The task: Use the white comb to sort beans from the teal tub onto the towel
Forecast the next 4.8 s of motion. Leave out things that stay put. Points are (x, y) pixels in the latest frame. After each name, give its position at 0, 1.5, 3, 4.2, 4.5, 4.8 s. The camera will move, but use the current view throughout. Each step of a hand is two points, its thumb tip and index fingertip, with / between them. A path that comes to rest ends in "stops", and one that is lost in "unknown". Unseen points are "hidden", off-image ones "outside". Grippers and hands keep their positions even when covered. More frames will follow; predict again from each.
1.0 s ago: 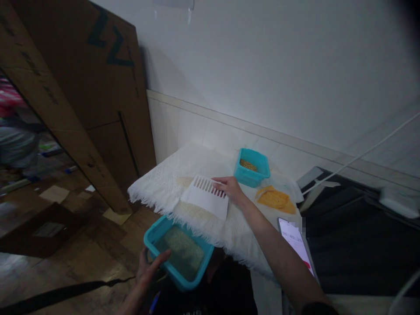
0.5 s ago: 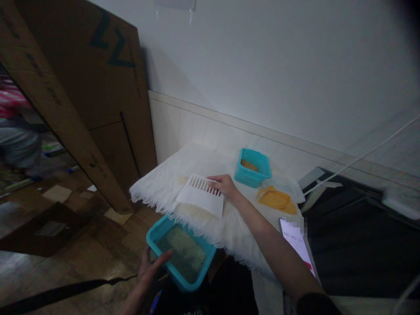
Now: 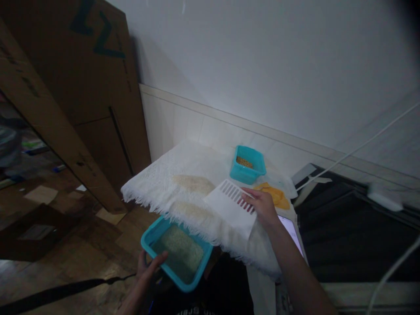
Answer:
white plastic comb scraper: (232, 207) (225, 205) (206, 202) (191, 212) (235, 183) (228, 184)
teal tub of white rice: hidden (176, 249) (166, 242) (166, 243) (171, 245) (176, 248)
right hand: (238, 192)/(238, 188) (232, 193)/(231, 188) (210, 187)/(210, 186) (197, 195)/(196, 192) (241, 177)/(241, 171) (237, 191)/(232, 187)

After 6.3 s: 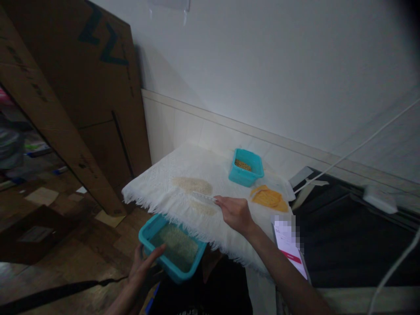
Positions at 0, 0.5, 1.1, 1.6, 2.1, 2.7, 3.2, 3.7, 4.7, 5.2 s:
white plastic comb scraper: (200, 198) (202, 209) (231, 194) (236, 224) (234, 218) (227, 221) (223, 214) (217, 219) (217, 203) (211, 207)
right hand: (219, 203)/(210, 202) (216, 210)/(206, 210) (242, 199)/(238, 192) (245, 212)/(245, 210) (242, 208)/(243, 204) (234, 210)/(234, 205) (228, 205)/(227, 200) (224, 208)/(223, 202) (221, 194)/(221, 189) (216, 195)/(215, 191)

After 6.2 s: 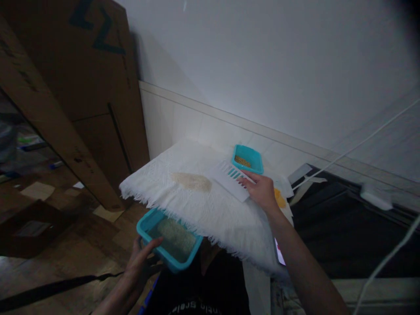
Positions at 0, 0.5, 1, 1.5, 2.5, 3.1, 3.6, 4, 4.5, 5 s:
white plastic comb scraper: (231, 180) (215, 188) (222, 188) (209, 194) (216, 193) (218, 193) (193, 187) (197, 203) (197, 203) (223, 198)
teal tub of white rice: (170, 237) (173, 240) (176, 244) (175, 243) (174, 242) (173, 242) (174, 242) (175, 243) stops
left hand: (164, 235)/(150, 229) (169, 236)/(155, 231) (171, 239)/(155, 232) (170, 238)/(155, 232) (167, 238)/(153, 232) (167, 237)/(152, 233) (166, 237)/(152, 232) (167, 238)/(153, 233) (169, 237)/(154, 233) (172, 239)/(156, 235)
right hand: (236, 178)/(236, 172) (225, 198)/(219, 195) (231, 193)/(225, 191) (223, 200)/(216, 198) (228, 190)/(222, 192) (228, 191)/(223, 192) (204, 189)/(197, 189) (212, 204)/(202, 204) (212, 204)/(201, 204) (237, 207)/(230, 202)

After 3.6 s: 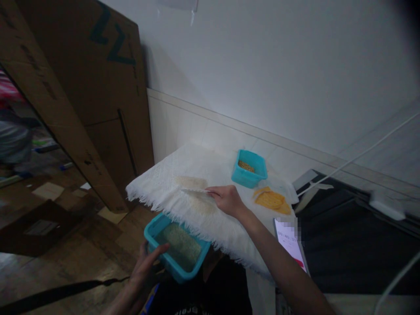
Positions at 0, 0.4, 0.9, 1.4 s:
white plastic comb scraper: (197, 191) (201, 207) (201, 207) (227, 202)
right hand: (208, 193)/(201, 193) (215, 208)/(206, 208) (215, 208)/(205, 208) (241, 212)/(234, 207)

